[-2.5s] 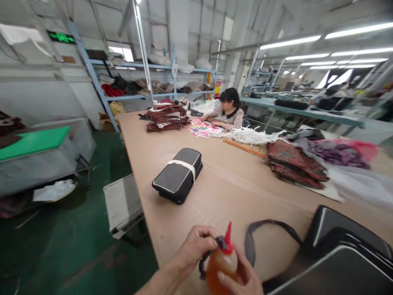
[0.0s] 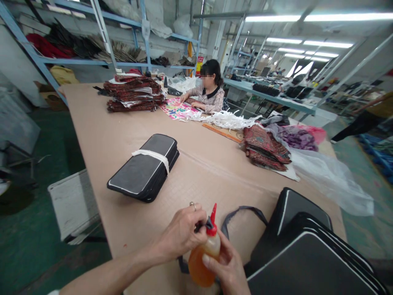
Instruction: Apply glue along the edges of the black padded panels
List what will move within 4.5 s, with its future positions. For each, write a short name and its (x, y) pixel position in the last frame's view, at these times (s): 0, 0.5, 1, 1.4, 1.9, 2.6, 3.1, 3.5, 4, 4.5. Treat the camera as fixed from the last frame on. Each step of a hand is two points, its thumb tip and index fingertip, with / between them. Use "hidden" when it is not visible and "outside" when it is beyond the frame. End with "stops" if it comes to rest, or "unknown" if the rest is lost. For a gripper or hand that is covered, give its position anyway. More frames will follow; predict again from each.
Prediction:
glue bottle with red nozzle: (205, 256) (208, 250) (214, 241) (215, 221) (211, 215) (209, 218) stops
dark gray fabric strip: (226, 225) (190, 279) (189, 263) (198, 266) (179, 252) (201, 274) outside outside outside (290, 190)
left hand: (201, 230)/(202, 233) (203, 230)/(201, 233) (200, 221)/(199, 226) (194, 202)/(190, 213) (201, 214)/(198, 212) (206, 223)/(202, 222) (214, 261)/(211, 258) outside outside/(252, 285) (200, 145)/(204, 140)
right hand: (207, 258)/(211, 227) (206, 250)/(214, 225) (212, 244)/(218, 224) (217, 224)/(226, 209) (209, 221)/(220, 212) (216, 233)/(219, 229) (220, 282)/(226, 259) outside (255, 290)/(242, 243) (291, 173)/(287, 175)

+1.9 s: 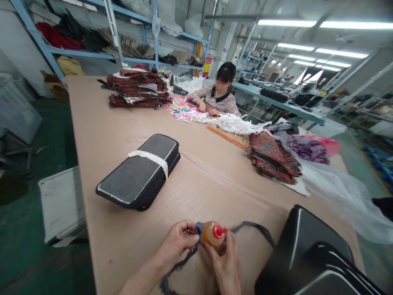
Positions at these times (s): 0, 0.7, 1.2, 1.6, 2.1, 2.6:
dark gray fabric strip: (172, 288) outside outside outside outside (317, 221)
left hand: (203, 239)/(199, 233) (207, 251)/(202, 247) outside outside outside (206, 153)/(211, 148)
right hand: (209, 241)/(222, 230) (218, 260)/(221, 252) outside outside outside/(256, 291) (321, 199)/(312, 200)

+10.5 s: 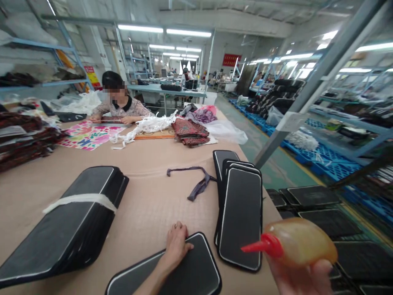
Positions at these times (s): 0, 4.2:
black padded panel: (172, 275) (178, 267)
left hand: (191, 247)/(188, 238) outside

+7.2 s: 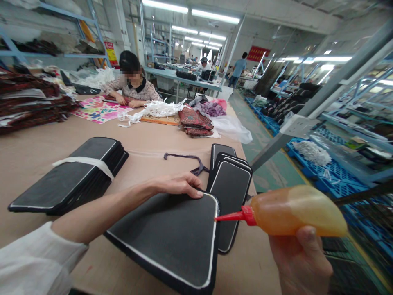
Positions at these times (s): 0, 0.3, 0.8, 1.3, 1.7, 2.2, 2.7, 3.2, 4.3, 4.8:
glue bottle with red nozzle: (293, 212) (291, 213) (286, 214) (283, 215) (284, 219) (290, 227) (288, 232) (276, 230) hidden (268, 218)
black padded panel: (169, 231) (165, 230) (162, 224) (163, 220) (162, 215) (161, 217) (163, 224) (166, 226) (166, 238) (161, 223)
left hand: (204, 199)/(196, 200) (204, 198)/(194, 198) (202, 196)/(193, 195) (199, 190)/(192, 192) (196, 182)/(188, 186) (194, 178)/(186, 181) (192, 174)/(186, 178) (189, 172)/(187, 178) (169, 191)/(172, 194) (158, 211)/(162, 207)
right hand: (302, 224)/(301, 200) (301, 224)/(294, 203) (298, 227)/(290, 197) (294, 227)/(289, 201) (290, 228)/(294, 209) (289, 229)/(299, 218) (282, 233)/(311, 231) (272, 231)/(295, 226) unknown

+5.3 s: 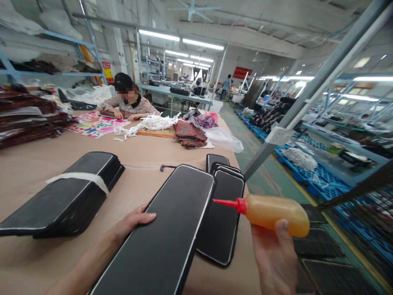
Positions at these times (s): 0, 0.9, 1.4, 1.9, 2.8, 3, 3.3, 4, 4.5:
glue bottle with red nozzle: (272, 213) (266, 214) (267, 215) (265, 218) (264, 220) (264, 221) (263, 221) (265, 225) (265, 228)
black padded panel: (165, 235) (167, 234) (168, 233) (172, 230) (175, 230) (175, 230) (176, 229) (179, 223) (180, 220)
left hand: (157, 217)/(167, 204) (162, 211)/(173, 199) (165, 208)/(174, 200) (169, 205)/(176, 199) (171, 200)/(178, 197) (172, 200)/(178, 197) (172, 199)/(178, 197) (173, 196)/(178, 198) (174, 195)/(179, 196)
right hand: (282, 217)/(282, 203) (272, 215)/(274, 204) (273, 218)/(272, 207) (271, 220)/(273, 205) (270, 224)/(272, 207) (270, 225)/(271, 209) (267, 226)/(271, 209) (270, 232)/(269, 215) (272, 235)/(268, 211)

